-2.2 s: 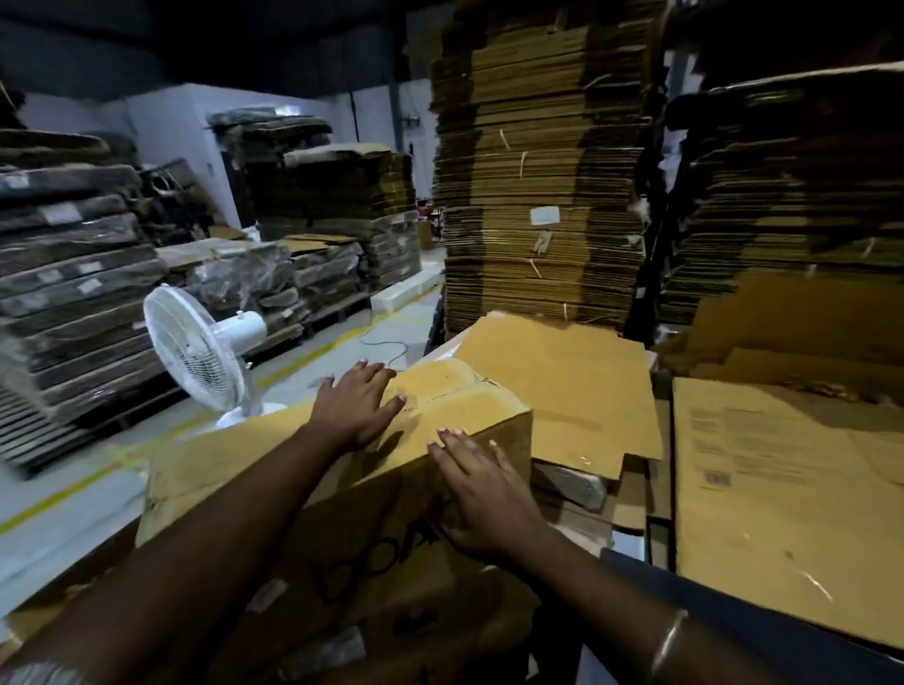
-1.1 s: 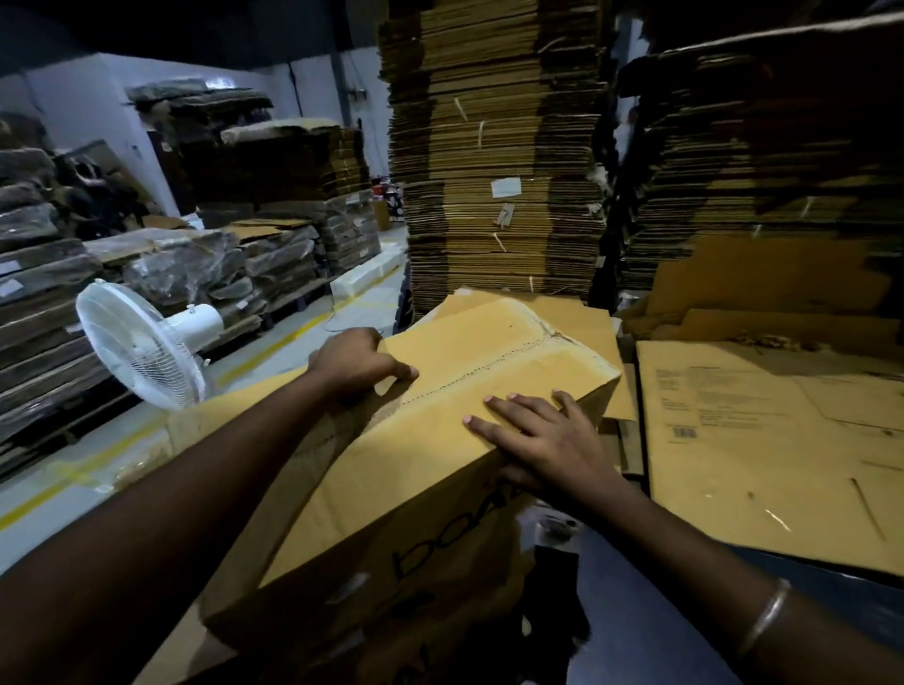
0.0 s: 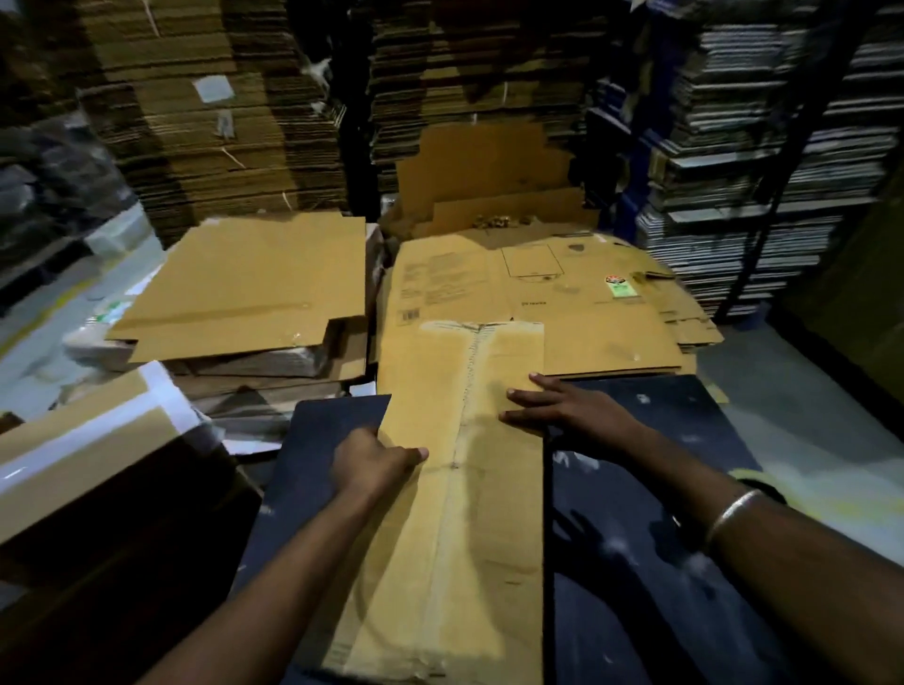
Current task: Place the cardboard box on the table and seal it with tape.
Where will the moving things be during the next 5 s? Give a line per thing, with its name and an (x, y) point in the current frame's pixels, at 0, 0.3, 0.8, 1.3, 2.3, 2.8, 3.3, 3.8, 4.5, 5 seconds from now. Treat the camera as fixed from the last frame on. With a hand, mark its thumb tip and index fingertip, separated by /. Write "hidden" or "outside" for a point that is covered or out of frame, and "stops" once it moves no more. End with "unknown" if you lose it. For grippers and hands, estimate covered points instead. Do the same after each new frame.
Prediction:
long brown cardboard box: (455, 494) (469, 509) (485, 508) (484, 527) (484, 516) (479, 495) stops
yellow and black tape dispenser with clear tape: (756, 489) (756, 489) (756, 489) (769, 532) (679, 406) (565, 335) (489, 345) (476, 340) (438, 345) (446, 354)
left hand: (425, 448)/(395, 446) (435, 457)/(387, 437) (484, 459)/(455, 408) (496, 470)/(484, 428) (518, 485)/(486, 425) (497, 420)/(504, 418) (479, 413)/(491, 419) (435, 410)/(442, 418) (420, 402)/(429, 405) (422, 369)/(424, 375)
right hand: (546, 436)/(499, 405) (536, 428)/(509, 411) (514, 457)/(517, 414) (693, 515)/(727, 495) (629, 465)/(637, 479) (573, 405)/(556, 417) (500, 399)/(501, 394) (494, 416)/(508, 397) (475, 435)/(502, 403) (487, 458)/(489, 414)

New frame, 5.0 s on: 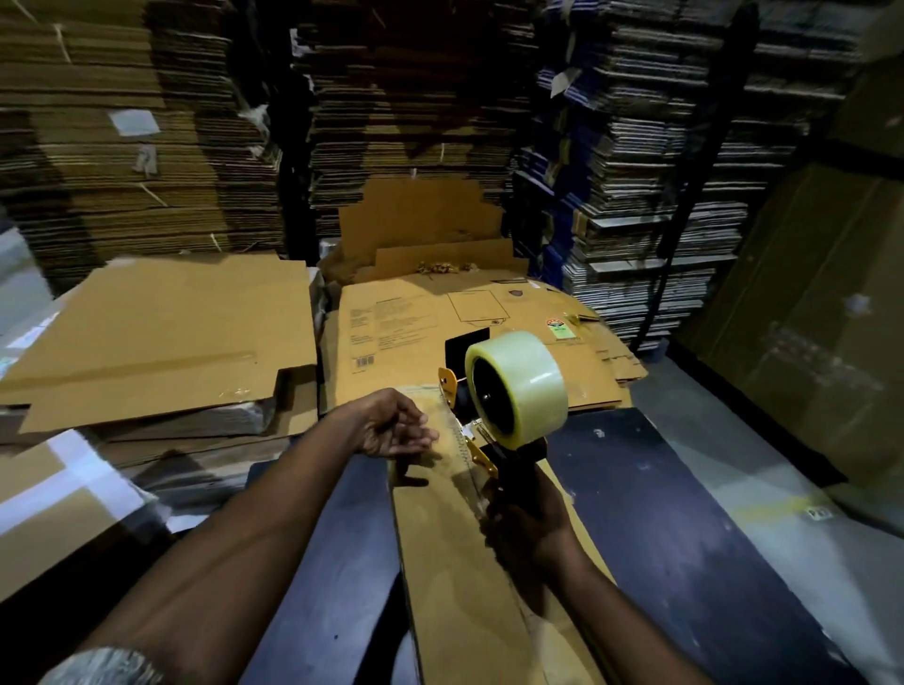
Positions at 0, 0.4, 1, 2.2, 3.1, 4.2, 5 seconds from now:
long brown cardboard box: (480, 544) (480, 544) (480, 544) (473, 532) (478, 549) (483, 498) (484, 502)
yellow and black tape dispenser with clear tape: (501, 412) (495, 396) (486, 396) (482, 401) (485, 455) (482, 403) (496, 446)
left hand: (420, 421)/(425, 427) (423, 392)/(429, 397) (437, 368)/(427, 370) (439, 374)/(439, 390) (447, 438)/(462, 410) (443, 406)/(453, 389) (458, 433)/(467, 412)
right hand: (501, 507)/(503, 463) (483, 461)/(481, 445) (473, 449)/(471, 465) (472, 451)/(473, 471) (485, 524)/(483, 538) (482, 453)/(481, 477) (498, 515)/(494, 524)

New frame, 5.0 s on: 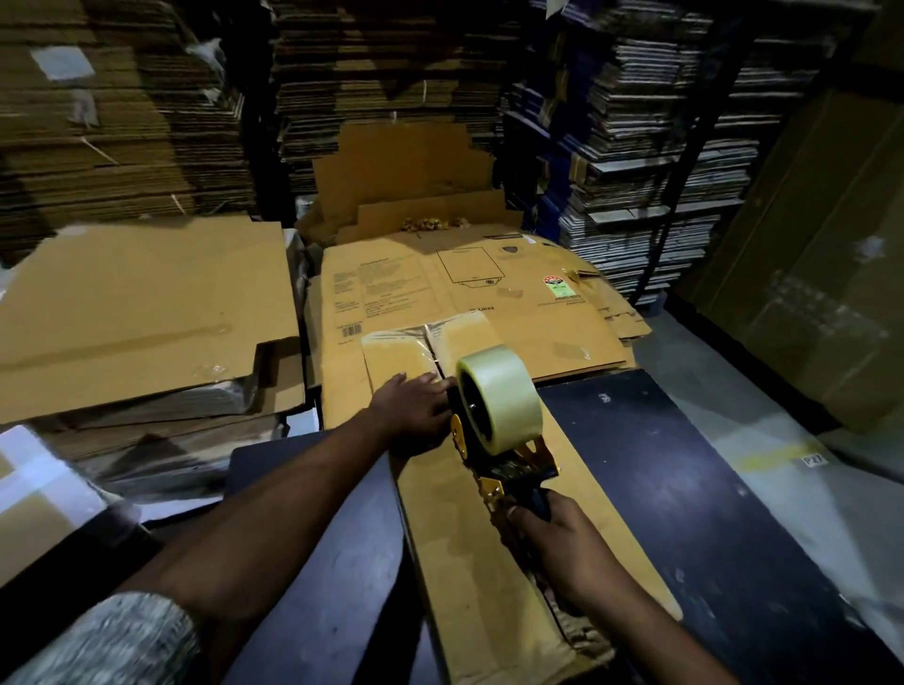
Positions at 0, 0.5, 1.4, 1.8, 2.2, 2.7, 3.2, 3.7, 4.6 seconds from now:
long brown cardboard box: (487, 487) (481, 454) (489, 459) (486, 455) (479, 434) (478, 448) (473, 428) (470, 412) (452, 411)
yellow and black tape dispenser with clear tape: (500, 431) (490, 390) (547, 461) (540, 455) (525, 415) (559, 481) (550, 453) (559, 438) (579, 523)
left hand: (456, 412)/(465, 387) (444, 381)/(450, 364) (480, 416)/(488, 387) (480, 431)/(489, 397) (470, 404)/(478, 378) (475, 403)/(479, 370) (479, 439)/(480, 419) (477, 409)/(491, 390) (504, 451)/(517, 415)
right hand: (505, 510)/(501, 520) (502, 457)/(496, 476) (558, 549)/(557, 561) (551, 540)/(545, 550) (539, 495)/(539, 511) (572, 586)/(581, 592) (560, 543)/(562, 549) (579, 527)/(580, 529) (596, 630)/(598, 640)

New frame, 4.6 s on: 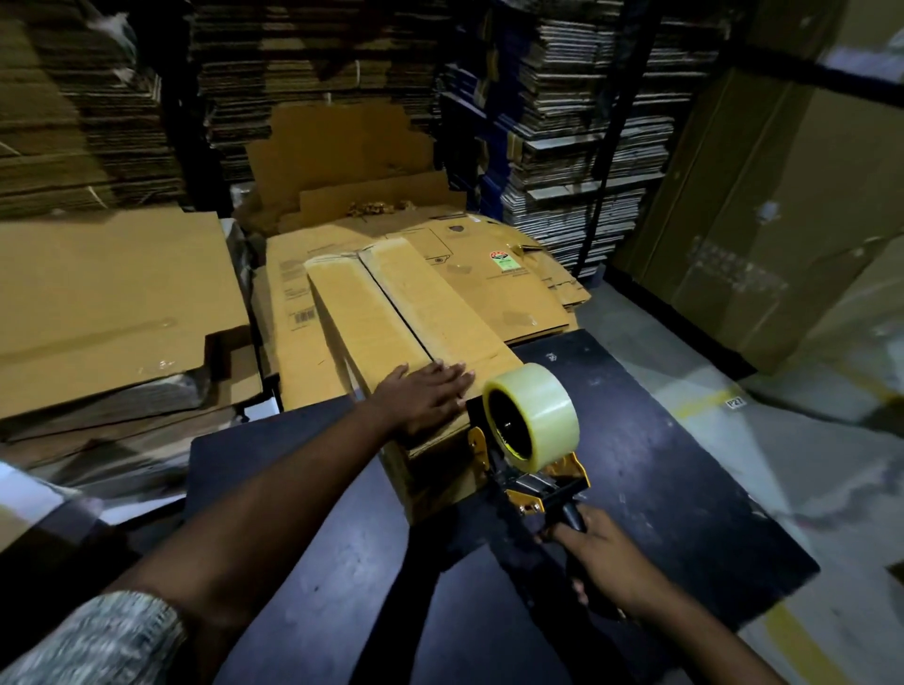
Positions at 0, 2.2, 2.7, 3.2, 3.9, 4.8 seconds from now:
long brown cardboard box: (410, 360) hidden hidden (442, 343) (444, 341) (447, 337)
yellow and black tape dispenser with clear tape: (530, 449) hidden hidden (527, 475) (608, 434) (594, 359)

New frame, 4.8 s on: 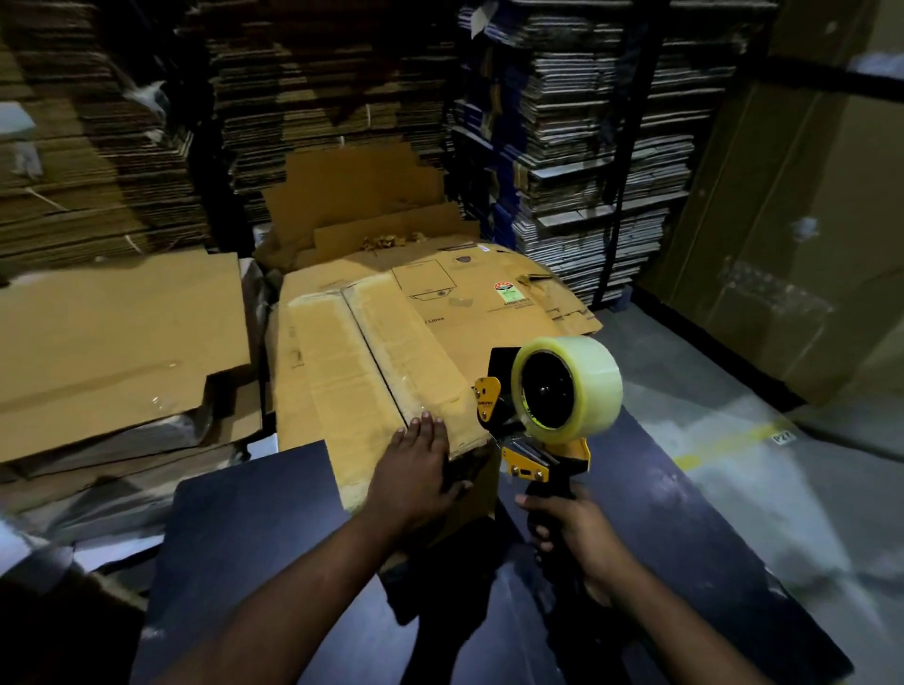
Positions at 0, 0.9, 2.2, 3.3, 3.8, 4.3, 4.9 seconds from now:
long brown cardboard box: (388, 395) (372, 439) (481, 449) (467, 451) (467, 451) (462, 453) (476, 455)
yellow and black tape dispenser with clear tape: (548, 418) (450, 383) (402, 393) (378, 400) (379, 419) (374, 453) (359, 460)
left hand: (471, 477)/(441, 412) (367, 498)/(376, 449) (345, 449)/(337, 437) (322, 427)/(334, 460) (328, 452)/(328, 454) (326, 426)/(319, 429) (326, 406)/(327, 408)
right hand: (516, 504)/(538, 505) (410, 462)/(425, 483) (375, 485)/(388, 506) (357, 499)/(385, 516) (356, 522)/(379, 520) (353, 553)/(356, 558) (339, 561)/(340, 576)

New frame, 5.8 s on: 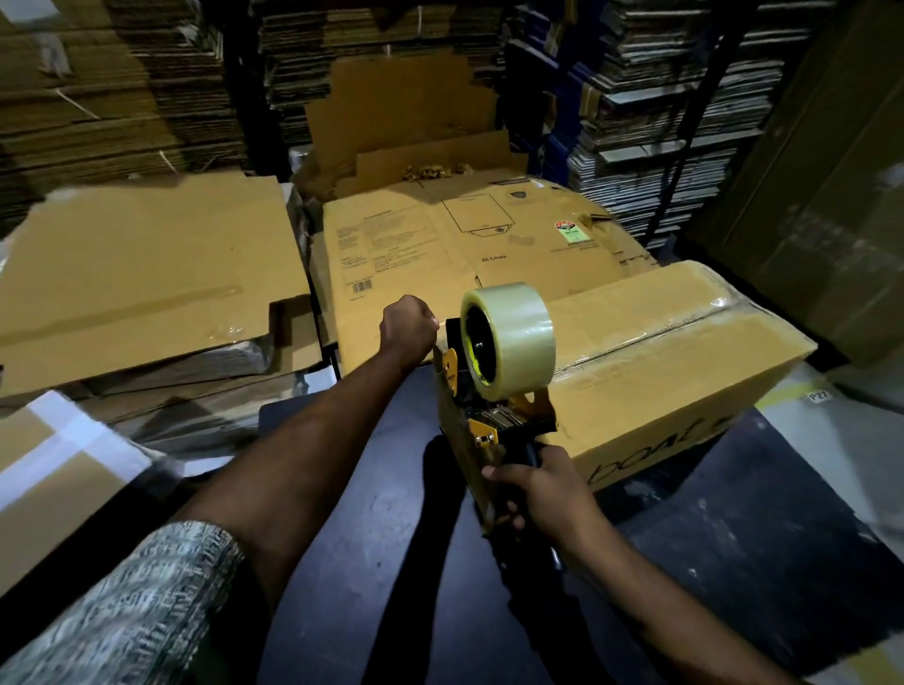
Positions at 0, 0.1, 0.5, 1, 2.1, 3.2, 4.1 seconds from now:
long brown cardboard box: (619, 384) (617, 383) (618, 383) (616, 382) (610, 393) (624, 361) (633, 361)
yellow and black tape dispenser with clear tape: (499, 374) (499, 372) (497, 376) (496, 377) (576, 536) (585, 490) (586, 488)
left hand: (429, 324)/(430, 329) (430, 325)/(430, 329) (432, 339)/(438, 332) (429, 342)/(428, 355) (419, 334)/(418, 323) (484, 374)/(473, 348) (513, 392)/(497, 340)
right hand: (490, 472)/(497, 488) (489, 469)/(493, 486) (486, 469)/(491, 472) (489, 470)/(496, 470) (591, 664)/(602, 651) (575, 607)/(585, 572) (582, 604)/(602, 595)

